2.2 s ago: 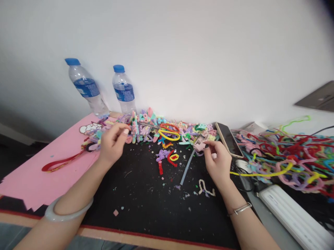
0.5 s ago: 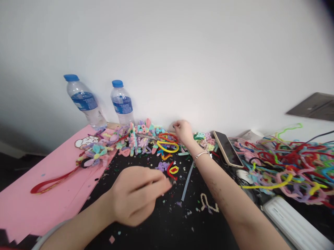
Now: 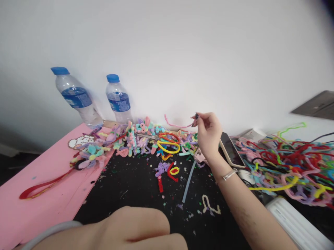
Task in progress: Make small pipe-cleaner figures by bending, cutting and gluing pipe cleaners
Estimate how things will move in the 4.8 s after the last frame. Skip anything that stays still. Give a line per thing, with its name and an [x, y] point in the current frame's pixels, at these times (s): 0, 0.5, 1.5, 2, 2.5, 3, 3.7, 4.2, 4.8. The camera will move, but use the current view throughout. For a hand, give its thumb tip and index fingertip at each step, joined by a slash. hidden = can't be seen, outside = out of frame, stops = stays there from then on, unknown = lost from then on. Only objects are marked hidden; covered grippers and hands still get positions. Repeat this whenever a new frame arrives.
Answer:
long pink pipe cleaner: [178, 126] [186, 152] [178, 180] [186, 194] [190, 203] [189, 206] [197, 214] [194, 219] [196, 214]
right hand: [200, 117]/[197, 116] [203, 148]/[201, 145] [176, 183]/[179, 183] [174, 183]/[175, 186] [176, 180]/[173, 181] [176, 182]/[172, 182] [174, 186]/[172, 193] [171, 190]/[174, 201] [174, 186]/[176, 200]

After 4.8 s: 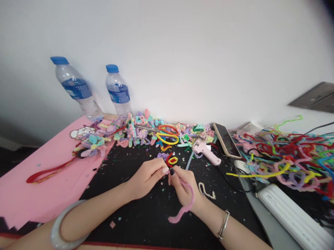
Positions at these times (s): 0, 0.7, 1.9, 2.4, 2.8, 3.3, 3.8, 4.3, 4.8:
long pink pipe cleaner: [192, 196] [192, 193] [188, 198] [187, 201] [190, 198] [191, 192] [188, 190] [184, 173] [168, 140]
left hand: [167, 168]/[165, 179] [164, 166]/[160, 176] [166, 166]/[160, 177] [165, 170]/[159, 180] [168, 170]/[164, 182] [164, 164]/[159, 177] [166, 167]/[161, 177] [166, 168]/[166, 173] [152, 149]/[150, 157]
right hand: [172, 172]/[173, 185] [172, 173]/[175, 184] [172, 174]/[173, 182] [171, 176]/[172, 185] [170, 175]/[171, 186] [172, 172]/[174, 184] [170, 175]/[175, 184] [174, 170]/[177, 185] [183, 149]/[179, 149]

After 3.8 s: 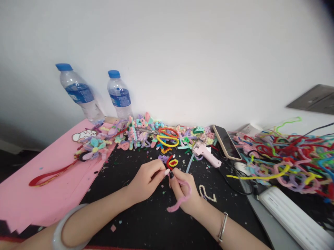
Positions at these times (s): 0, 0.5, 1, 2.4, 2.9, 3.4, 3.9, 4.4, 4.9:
long pink pipe cleaner: [188, 192] [184, 175] [168, 142] [147, 133] [147, 135] [149, 134] [150, 135] [159, 122] [159, 122]
scissors with red and yellow handles: [163, 136] [163, 136] [163, 136] [173, 161] [171, 163] [171, 163] [171, 164] [179, 151] [175, 139]
small pink pipe-cleaner piece: hidden hidden hidden hidden hidden hidden hidden [147, 143] [156, 152]
left hand: [166, 169]/[162, 179] [166, 170]/[166, 176] [153, 151]/[151, 159] [146, 143]/[144, 151] [148, 145]/[147, 152] [151, 147]/[149, 153] [150, 147]/[149, 152] [150, 144]/[149, 153] [156, 152]/[156, 160]
right hand: [170, 177]/[176, 186] [174, 172]/[177, 187] [183, 151]/[179, 151] [173, 165]/[178, 159] [170, 169]/[178, 165] [169, 169]/[177, 167] [168, 168]/[177, 167] [179, 155]/[185, 155] [182, 144]/[177, 135]

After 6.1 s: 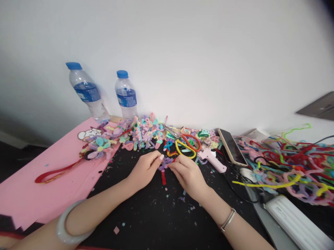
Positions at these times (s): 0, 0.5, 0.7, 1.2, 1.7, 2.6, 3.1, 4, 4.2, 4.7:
right hand: [172, 167]/[167, 167] [167, 173]/[167, 175] [167, 173]/[167, 174] [166, 173]/[165, 174] [166, 174]/[164, 175] [165, 174]/[165, 175] [166, 173]/[167, 177] [173, 130]/[168, 126] [166, 122]/[163, 120] [160, 131]/[162, 131]

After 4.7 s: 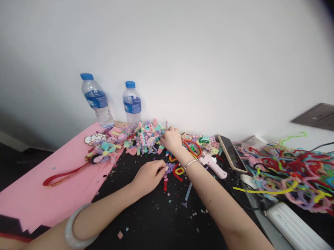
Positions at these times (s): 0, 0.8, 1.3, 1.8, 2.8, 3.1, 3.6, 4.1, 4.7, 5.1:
small pink pipe-cleaner piece: [166, 167] [172, 169] [173, 174] [173, 176] [173, 174] [174, 175] [173, 179] stops
left hand: [166, 168]/[165, 173] [171, 171]/[171, 174] [171, 174]/[173, 179] [171, 175]/[173, 177] [170, 173]/[172, 176] [171, 175]/[173, 179] [173, 179]/[172, 187] [175, 178]/[176, 184] [177, 178]/[175, 190] [177, 179]/[174, 186]
right hand: [163, 137]/[164, 137] [180, 167]/[178, 170] [179, 175]/[174, 177] [179, 176]/[176, 178] [178, 177]/[176, 180] [180, 176]/[177, 182] [176, 178]/[179, 186] [180, 176]/[181, 184] [180, 178]/[180, 187] [179, 178]/[179, 185]

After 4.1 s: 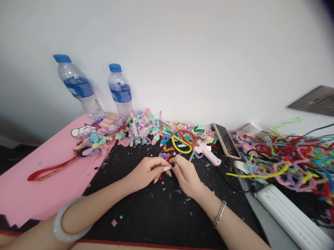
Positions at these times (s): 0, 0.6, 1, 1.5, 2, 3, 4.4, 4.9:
left hand: [168, 167]/[169, 172] [170, 167]/[168, 178] [170, 167]/[168, 175] [166, 167]/[169, 170] [164, 167]/[169, 169] [161, 165]/[167, 168] [166, 163]/[168, 171] [169, 165]/[168, 172]

